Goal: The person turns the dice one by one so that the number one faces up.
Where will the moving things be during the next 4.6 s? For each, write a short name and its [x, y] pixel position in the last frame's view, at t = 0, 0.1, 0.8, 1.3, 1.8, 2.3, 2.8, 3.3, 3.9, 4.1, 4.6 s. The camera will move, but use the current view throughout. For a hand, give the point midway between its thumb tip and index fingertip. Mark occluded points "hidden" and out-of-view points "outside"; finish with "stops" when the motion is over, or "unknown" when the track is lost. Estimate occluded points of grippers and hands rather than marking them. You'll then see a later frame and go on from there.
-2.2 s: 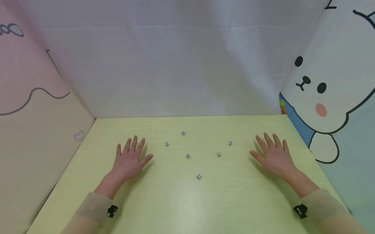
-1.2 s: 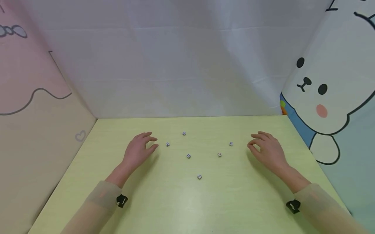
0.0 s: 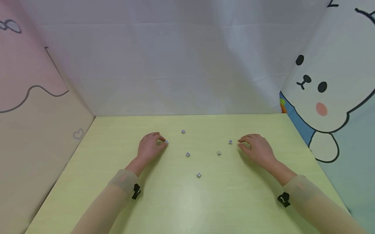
right hand: [239, 144] [238, 144] [239, 142] [236, 140] [233, 141] stops

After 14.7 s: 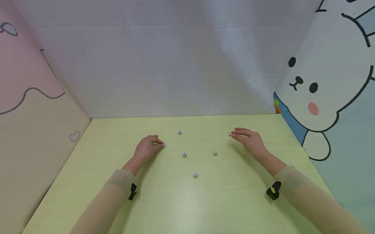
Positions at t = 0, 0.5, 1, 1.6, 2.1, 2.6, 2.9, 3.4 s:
small white die: [230, 133] [228, 135] [225, 142] [227, 144] [228, 144] [228, 143] [227, 141] [222, 137]
right hand: [231, 134] [230, 136] [227, 143] [229, 144] [230, 144] [228, 144] [227, 142] [222, 138]

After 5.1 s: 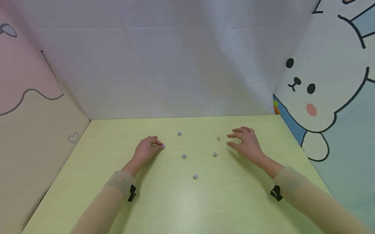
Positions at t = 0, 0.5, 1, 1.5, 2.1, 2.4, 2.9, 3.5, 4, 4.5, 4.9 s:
small white die: [214, 154] [214, 154] [214, 154] [214, 154] [214, 155] [214, 154] [216, 149] [222, 140] [222, 147] [220, 153] [221, 154]
right hand: [228, 140] [223, 148] [219, 153] [215, 155] [215, 155] [215, 155] [217, 150] [223, 141] [223, 147] [223, 154] [223, 156]

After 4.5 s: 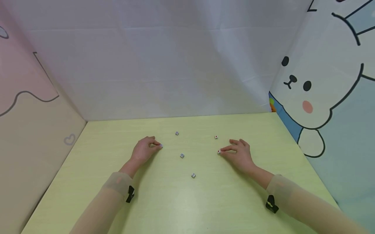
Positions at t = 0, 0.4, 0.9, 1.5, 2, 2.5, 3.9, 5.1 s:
small white die: [219, 152] [219, 153] [220, 153] [221, 154] [221, 154] [221, 153] [227, 128] [221, 136]
right hand: [221, 153] [221, 154] [222, 155] [224, 153] [222, 155] [223, 155] [228, 130] [222, 136]

